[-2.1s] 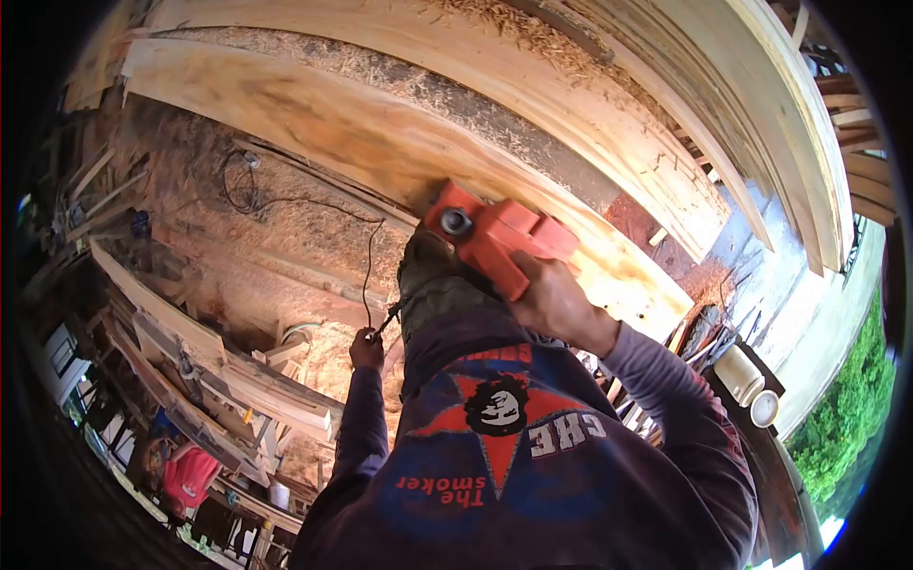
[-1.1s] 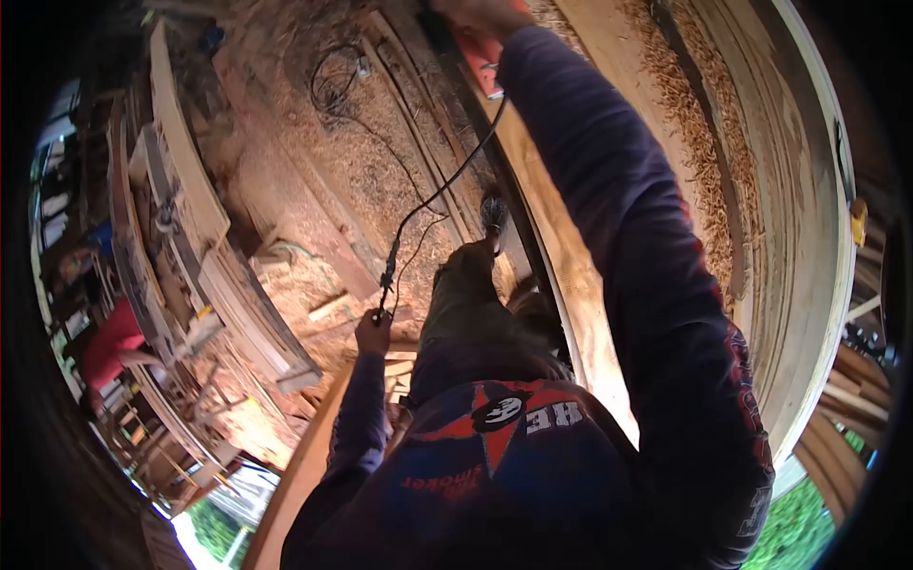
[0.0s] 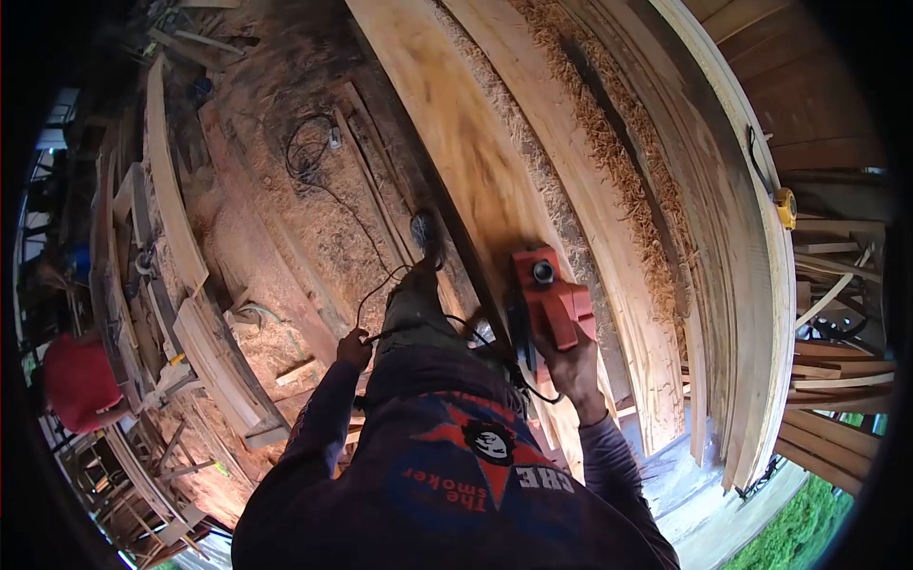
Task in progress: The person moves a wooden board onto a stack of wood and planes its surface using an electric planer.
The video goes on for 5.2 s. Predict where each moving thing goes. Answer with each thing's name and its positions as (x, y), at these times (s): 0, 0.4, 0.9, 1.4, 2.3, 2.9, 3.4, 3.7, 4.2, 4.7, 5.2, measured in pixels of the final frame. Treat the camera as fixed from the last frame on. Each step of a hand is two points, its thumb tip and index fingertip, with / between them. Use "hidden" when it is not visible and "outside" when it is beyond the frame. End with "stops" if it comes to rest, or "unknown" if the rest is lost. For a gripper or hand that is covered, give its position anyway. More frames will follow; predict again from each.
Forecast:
red electric planer: (552, 306) (461, 92) (412, 11) (489, 177) (402, 68) (394, 51) (552, 336) (524, 224) (417, 24) (432, 47) (587, 349)
black power cord: (399, 328) (363, 245) (340, 209) (372, 287) (353, 251) (347, 254) (396, 286) (425, 268) (351, 237) (341, 242) (413, 304)
left hand: (372, 339)/(367, 333) (340, 272)/(336, 271) (321, 243)/(318, 243) (343, 299)/(339, 297) (334, 283)/(330, 285) (341, 289)/(337, 290) (382, 283)/(378, 271) (384, 278)/(379, 265) (334, 267)/(330, 268) (332, 274)/(329, 276) (395, 293)/(392, 279)
right hand: (538, 339)/(549, 329) (450, 103)/(466, 103) outside (484, 199)/(493, 190) (392, 79)/(407, 77) (383, 41)/(380, 38) (542, 369)/(553, 369) (514, 256)/(527, 254) (408, 19)/(410, 19) (427, 37)/(430, 40) (585, 385)/(588, 381)

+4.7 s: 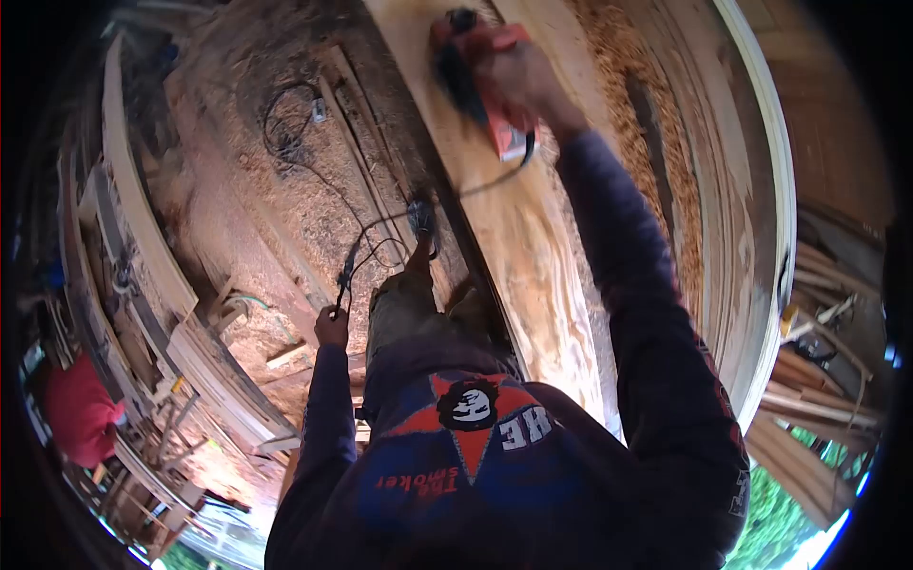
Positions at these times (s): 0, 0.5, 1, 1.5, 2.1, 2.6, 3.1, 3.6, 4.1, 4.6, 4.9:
red electric planer: (485, 78) (594, 405) (587, 280) (447, 1) (510, 140) (582, 455) (586, 374) (564, 302) (580, 477) (577, 444) (566, 371)
black power cord: (347, 271) (430, 339) (402, 312) (368, 271) (369, 303) (474, 391) (396, 350) (329, 298) (485, 424) (433, 386) (384, 341)
left hand: (342, 309)/(337, 308) (412, 331)/(407, 314) (373, 322)/(365, 318) (363, 306)/(357, 305) (361, 338)/(354, 336) (441, 374)/(445, 359) (377, 364)/(370, 359) (331, 333)/(328, 333) (459, 409)/(465, 397) (428, 391)/(427, 382) (367, 366)/(363, 364)
right hand: (481, 65)/(482, 65) (589, 435)/(592, 432) (582, 305)/(586, 293) outside (502, 124)/(498, 118) (577, 478)/(579, 476) (573, 404)/(579, 387) (544, 305)/(545, 293) (574, 503)/(579, 495) (560, 472)/(567, 457) (546, 389)/(544, 381)

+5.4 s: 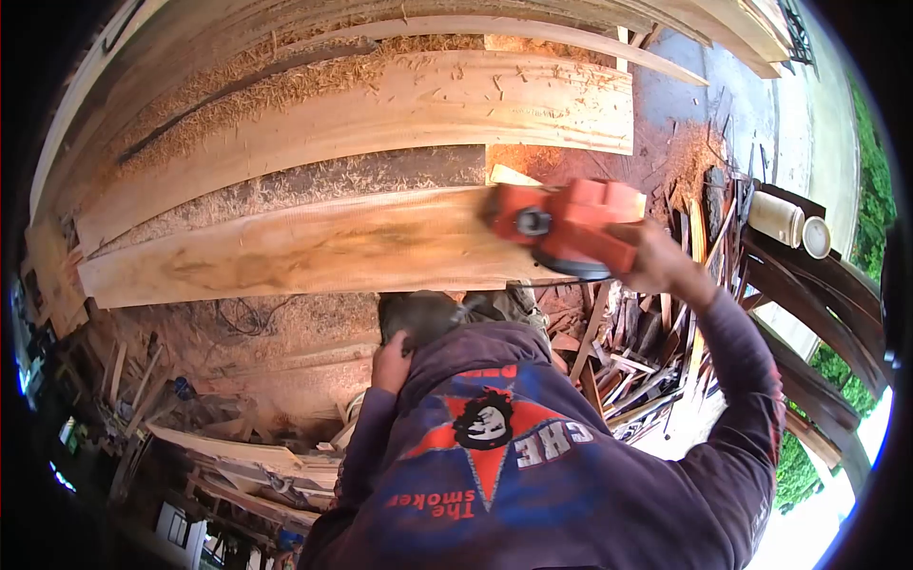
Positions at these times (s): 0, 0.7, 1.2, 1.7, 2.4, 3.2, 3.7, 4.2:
red electric planer: (568, 228) (353, 218) (601, 217) (412, 204) (607, 254) (193, 291) (321, 298) (579, 274)
black power cord: (454, 316) (398, 341) (463, 334) (437, 328) (455, 345) (364, 346) (399, 367) (452, 350)
left hand: (413, 350)/(409, 333) (384, 365)/(378, 361) (426, 362)/(418, 341) (404, 368)/(396, 356) (423, 366)/(415, 350) (363, 379)/(362, 376) (390, 398)/(388, 395) (430, 379)/(417, 363)
right hand: (616, 259)/(606, 241) (352, 273)/(355, 252) (646, 245)/(642, 234) (438, 260)/(429, 238) (643, 292)/(640, 283) (196, 304)/(199, 298) (346, 317)/(343, 302) (615, 309)/(616, 306)

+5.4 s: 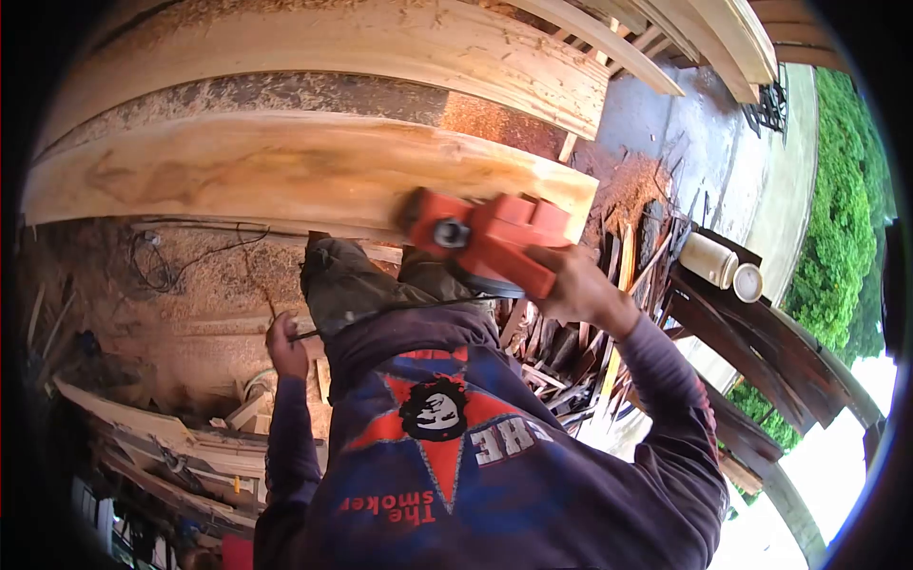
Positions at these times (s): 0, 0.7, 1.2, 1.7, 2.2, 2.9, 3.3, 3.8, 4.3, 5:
red electric planer: (492, 242) (474, 237) (371, 220) (288, 212) (217, 211) (142, 215) (115, 223) (94, 226) (74, 232) (56, 233)
black power cord: (335, 325) (346, 332) (326, 336) (317, 337) (302, 333) (278, 330) (271, 321) (256, 322) (226, 310) (198, 318)
left hand: (289, 334)/(287, 314) (309, 344)/(309, 337) (305, 361)/(299, 348) (305, 365)/(295, 351) (295, 366)/(285, 352) (276, 360)/(272, 349) (275, 356)/(269, 345) (267, 358)/(262, 348) (238, 352)/(233, 343) (211, 357)/(207, 351)
right hand: (539, 290)/(522, 260) (511, 281)/(514, 270) (408, 265)/(403, 248) (322, 250)/(322, 234) (238, 246)/(239, 227) (151, 240)/(154, 223) (119, 239)/(125, 222) (96, 239)/(103, 221) (74, 242)/(79, 227) (55, 241)/(60, 228)

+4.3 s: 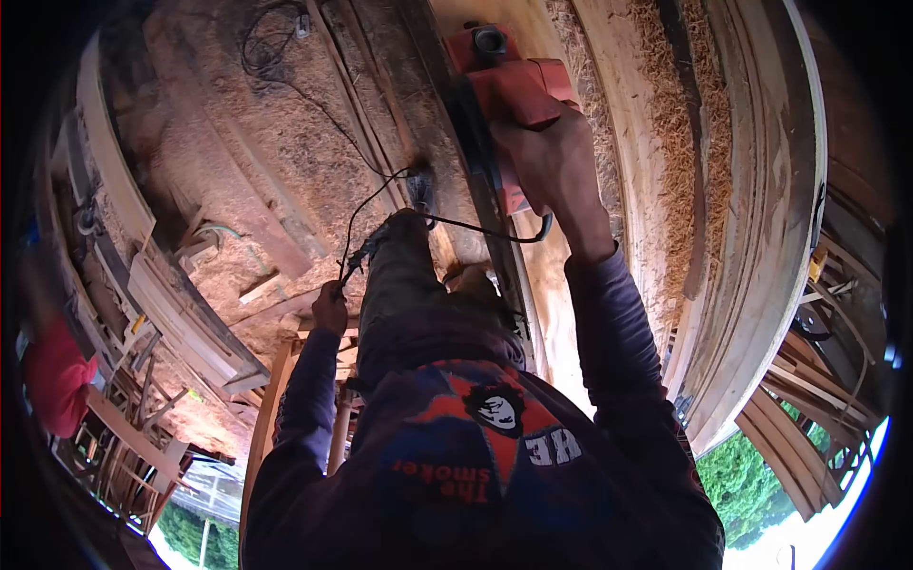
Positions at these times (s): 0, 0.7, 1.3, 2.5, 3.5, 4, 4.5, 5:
red electric planer: (511, 111) outside outside hidden hidden (571, 117) (583, 372) (576, 438)
black power cord: (364, 252) (328, 221) (312, 210) (268, 108) (252, 68) (303, 132) (526, 281) (505, 379)
left hand: (337, 296)/(338, 281) (305, 267)/(303, 255) (295, 266)/(288, 254) (242, 155)/(240, 154) (227, 124)/(224, 119) (244, 122)/(240, 117) (516, 221)/(545, 185) (497, 339)/(513, 324)
right hand: (501, 121)/(516, 119) (448, 3)/(462, 4) outside unknown

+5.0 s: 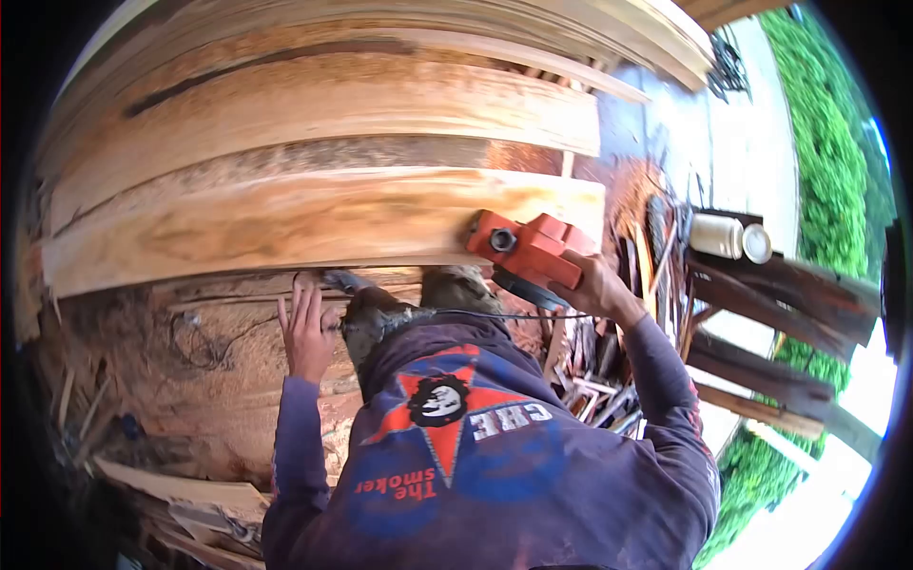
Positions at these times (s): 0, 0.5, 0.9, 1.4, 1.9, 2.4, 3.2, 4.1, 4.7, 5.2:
red electric planer: (531, 254) (608, 242) (567, 217) (464, 210) (358, 211) (254, 225) (159, 258) (105, 261) (81, 268) (62, 277)
black power cord: (399, 313) (487, 312) (462, 322) (409, 327) (381, 329) (316, 332) (254, 360) (235, 363) (201, 365) (181, 368)
left hand: (331, 311)/(318, 292) (429, 327)/(423, 311) (421, 361)/(407, 346) (380, 360)/(369, 350) (351, 363)/(341, 355) (301, 372)/(292, 364) (258, 395)/(258, 392) (252, 398)/(254, 397) (215, 394)/(221, 395) (193, 397)/(198, 398)
right hand: (557, 285)/(559, 266) (636, 266)/(634, 255) (602, 241)/(601, 229) (502, 234)/(494, 222) (394, 232)/(389, 217) (276, 243)/(271, 227) (156, 263)/(166, 244) (101, 263)/(106, 259) (75, 269)/(80, 263) (57, 277)/(61, 274)

